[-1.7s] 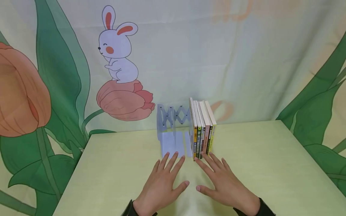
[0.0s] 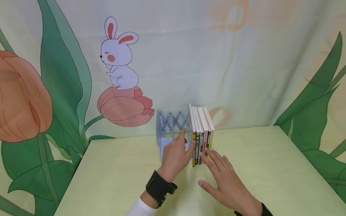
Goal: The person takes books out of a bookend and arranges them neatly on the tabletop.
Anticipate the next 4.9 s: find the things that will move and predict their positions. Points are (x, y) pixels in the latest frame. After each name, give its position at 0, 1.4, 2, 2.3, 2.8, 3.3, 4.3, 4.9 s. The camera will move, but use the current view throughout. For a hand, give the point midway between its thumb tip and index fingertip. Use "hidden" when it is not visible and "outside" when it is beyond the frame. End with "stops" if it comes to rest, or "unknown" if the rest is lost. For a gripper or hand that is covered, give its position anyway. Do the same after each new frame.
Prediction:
left hand: (184, 132) (188, 130) (187, 127) (187, 127) (187, 126) (186, 125) (186, 122) (183, 122)

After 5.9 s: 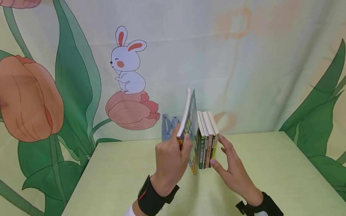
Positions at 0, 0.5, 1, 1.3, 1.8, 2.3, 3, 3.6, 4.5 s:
blue book with Big Ben cover: (190, 130) (188, 134) (195, 153) (195, 155) (193, 166) (194, 171) (197, 180) (198, 184) (196, 192)
left hand: (180, 128) (174, 133) (174, 138) (176, 142) (173, 143) (169, 143) (169, 142) (170, 151) (169, 159)
right hand: (207, 143) (207, 140) (204, 140) (204, 141) (202, 145) (203, 149) (206, 155) (206, 160) (204, 168)

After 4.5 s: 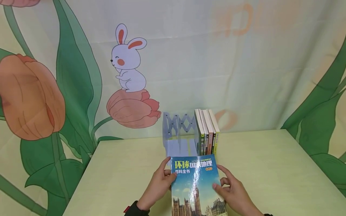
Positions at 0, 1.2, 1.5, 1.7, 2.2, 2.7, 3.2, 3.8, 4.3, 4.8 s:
blue book with Big Ben cover: (197, 190) (196, 196) (196, 198) stops
left hand: (170, 158) (172, 169) (172, 171) (172, 172) (171, 173) (171, 174) (170, 169) (175, 160) (181, 151) (187, 144)
right hand: (205, 166) (204, 178) (204, 180) (204, 182) (205, 185) (205, 188) (204, 183) (204, 171) (204, 167) (204, 167)

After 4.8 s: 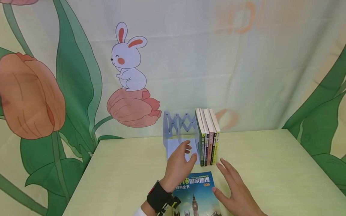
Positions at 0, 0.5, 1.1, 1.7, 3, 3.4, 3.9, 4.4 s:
left hand: (187, 143) (192, 136) (194, 130) (195, 130) (194, 127) stops

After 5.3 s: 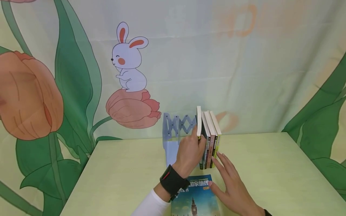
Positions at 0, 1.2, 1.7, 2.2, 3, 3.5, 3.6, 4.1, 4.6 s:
green Diary of a Wimpy Kid book: (200, 136) (197, 137) (194, 137) (191, 138) (191, 147) (193, 154) (193, 159) (195, 168) (193, 173)
left hand: (195, 127) (188, 133) (183, 134) (176, 135) (173, 142) (173, 150) (173, 152) (174, 156) (169, 151)
right hand: (203, 162) (203, 157) (203, 155) (203, 154) (203, 152) (204, 152) (204, 152) (205, 150) (203, 156)

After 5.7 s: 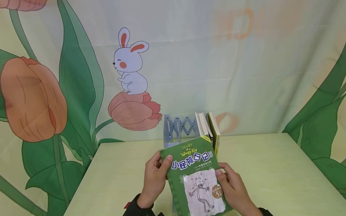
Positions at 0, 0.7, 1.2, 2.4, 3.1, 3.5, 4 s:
green Diary of a Wimpy Kid book: (196, 179) (198, 179) (198, 183) (197, 191) (198, 194) (198, 196) (196, 199)
left hand: (169, 148) (170, 155) (169, 160) (172, 170) (173, 174) (173, 176) (173, 180)
right hand: (206, 162) (209, 163) (207, 165) (206, 174) (206, 178) (205, 179) (204, 183)

